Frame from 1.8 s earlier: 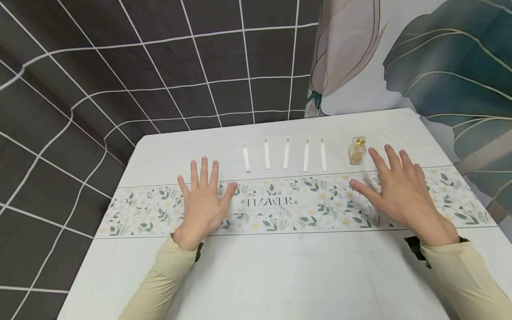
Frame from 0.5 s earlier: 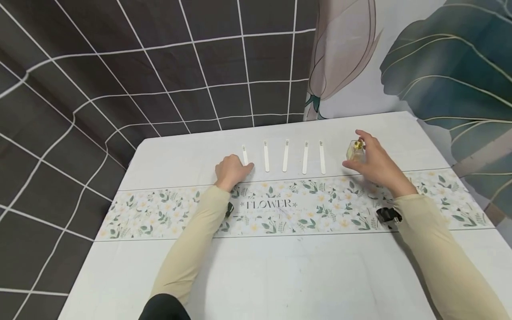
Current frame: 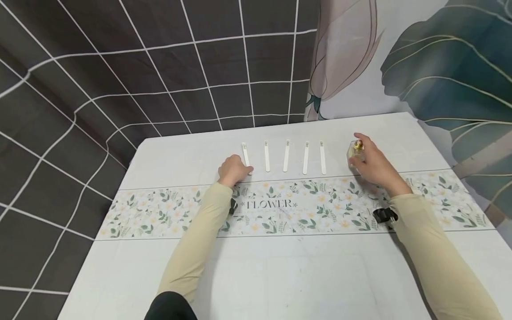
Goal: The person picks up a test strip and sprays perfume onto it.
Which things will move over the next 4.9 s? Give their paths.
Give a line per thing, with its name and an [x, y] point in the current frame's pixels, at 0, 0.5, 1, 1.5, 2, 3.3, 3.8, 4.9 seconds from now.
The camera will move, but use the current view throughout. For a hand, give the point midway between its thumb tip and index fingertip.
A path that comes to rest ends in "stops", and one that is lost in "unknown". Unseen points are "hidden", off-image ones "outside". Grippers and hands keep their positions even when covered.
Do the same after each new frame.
white paper test strip: [246, 156] [246, 138] [259, 123] [272, 123] [278, 127] [282, 132] stops
glass perfume bottle with gold sprayer: [355, 152] [353, 145] [357, 121] [339, 120] [330, 122] [329, 124] [333, 121] [328, 123]
left hand: [251, 169] [249, 158] [261, 152] [266, 157] [270, 161] [275, 167] stops
right hand: [359, 144] [355, 137] [358, 107] [335, 105] [328, 106] [326, 109] [328, 107] [324, 108]

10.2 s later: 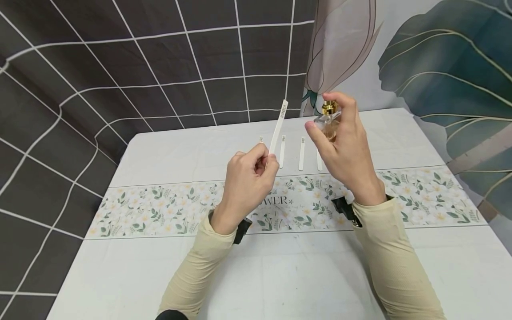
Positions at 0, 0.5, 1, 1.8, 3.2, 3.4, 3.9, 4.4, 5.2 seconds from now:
white paper test strip: [278, 128] [276, 122] [260, 107] [246, 120] [248, 152] [250, 152] [249, 152] [249, 144] [249, 144]
glass perfume bottle with gold sprayer: [327, 122] [331, 118] [347, 113] [364, 109] [344, 137] [344, 139] [342, 145] [340, 147] [340, 151]
left hand: [272, 165] [273, 158] [261, 136] [247, 133] [251, 158] [252, 159] [251, 160] [258, 162] [267, 162]
right hand: [322, 107] [327, 104] [338, 102] [364, 99] [344, 128] [343, 130] [341, 135] [340, 139] [339, 144]

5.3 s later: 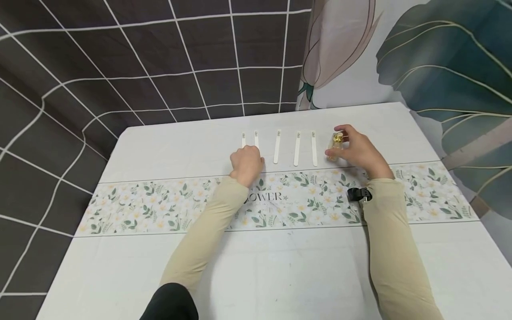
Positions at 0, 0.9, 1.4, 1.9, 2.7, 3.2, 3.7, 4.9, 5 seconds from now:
white paper test strip: [257, 143] [254, 125] [252, 110] [266, 104] [286, 119] [289, 122] hidden [287, 123] [287, 123]
glass perfume bottle with gold sprayer: [336, 147] [336, 145] [338, 123] [358, 106] [350, 111] stops
left hand: [261, 158] [259, 158] [251, 144] [260, 148] [268, 162] [272, 164] unknown
right hand: [334, 139] [338, 137] [341, 109] [357, 84] [341, 95] stops

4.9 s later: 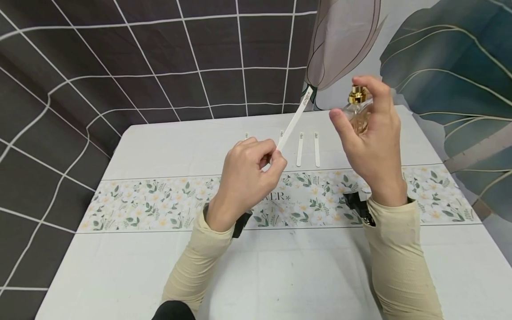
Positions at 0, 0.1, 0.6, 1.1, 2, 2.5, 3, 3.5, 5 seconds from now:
white paper test strip: [294, 120] [295, 120] [295, 120] [294, 120] [287, 117] [287, 117] [286, 116] [287, 116] [279, 98]
glass perfume bottle with gold sprayer: [358, 110] [358, 110] [357, 111] [357, 110] [370, 107] [368, 108] [371, 106] stops
left hand: [275, 163] [275, 163] [275, 163] [274, 163] [269, 159] [267, 160] [267, 160] [266, 160] [272, 143]
right hand: [349, 93] [348, 93] [348, 93] [348, 94] [362, 89] [362, 89] [363, 87] [362, 87] [365, 84]

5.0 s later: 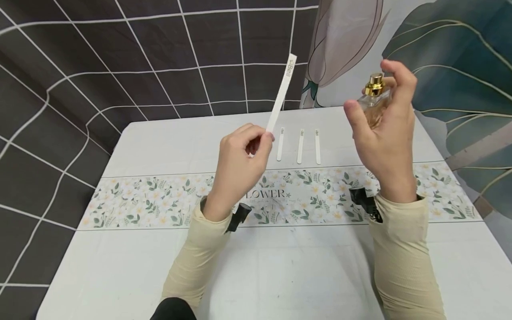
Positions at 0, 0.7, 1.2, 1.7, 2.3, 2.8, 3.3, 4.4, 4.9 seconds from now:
white paper test strip: [281, 94] [265, 109] [264, 134] [266, 145] [266, 146] [266, 138] [266, 138] hidden hidden
white paper test strip: [280, 145] [280, 145] [280, 145] [280, 145] [280, 145] [280, 145] [281, 143] [272, 107] [280, 106]
glass perfume bottle with gold sprayer: [374, 101] [370, 105] [347, 126] [344, 138] [342, 143] [343, 142] [342, 142] [343, 113] [355, 103]
left hand: [273, 140] [270, 136] [269, 150] [268, 156] [266, 157] [276, 157] [282, 155] [268, 137] [271, 143]
right hand: [368, 80] [363, 89] [344, 113] [339, 129] [338, 136] [338, 137] [337, 139] [343, 101] [356, 83]

